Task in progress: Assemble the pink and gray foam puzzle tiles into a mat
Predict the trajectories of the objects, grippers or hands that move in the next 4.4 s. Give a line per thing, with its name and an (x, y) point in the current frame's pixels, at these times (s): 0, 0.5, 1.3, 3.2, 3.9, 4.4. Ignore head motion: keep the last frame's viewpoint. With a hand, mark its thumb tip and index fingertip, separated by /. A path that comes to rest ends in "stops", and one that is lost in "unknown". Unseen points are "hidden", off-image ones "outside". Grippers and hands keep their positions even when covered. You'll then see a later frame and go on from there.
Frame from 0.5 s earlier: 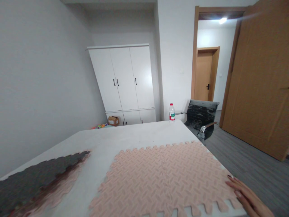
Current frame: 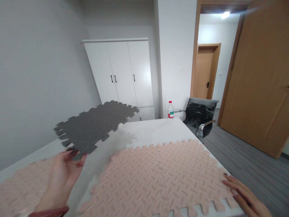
gray foam puzzle tile: hidden (162, 123) (166, 125) (157, 128) (163, 129) (164, 129)

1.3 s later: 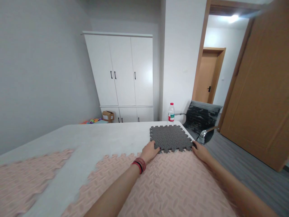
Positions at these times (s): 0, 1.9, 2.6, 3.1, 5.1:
left hand: (158, 146)/(156, 143) (175, 159)/(172, 152) (182, 162)/(177, 152) (183, 161)/(177, 151) unknown

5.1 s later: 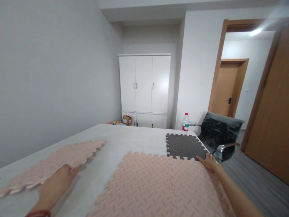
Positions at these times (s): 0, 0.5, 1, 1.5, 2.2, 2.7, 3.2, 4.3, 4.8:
pink foam puzzle tile: hidden (160, 130) (152, 135) (149, 141) (149, 141) (153, 139) stops
right hand: (198, 156)/(207, 153) (192, 142)/(186, 143) (169, 136)/(170, 136) (163, 144)/(168, 142) (162, 145)/(168, 141) (194, 148)/(196, 144) (195, 148)/(197, 145) stops

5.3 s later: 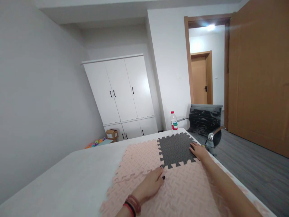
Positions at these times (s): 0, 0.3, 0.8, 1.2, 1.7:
left hand: (162, 178)/(165, 170) (152, 183)/(151, 172) (137, 188)/(137, 177) (124, 188)/(124, 178) (127, 192)/(125, 181)

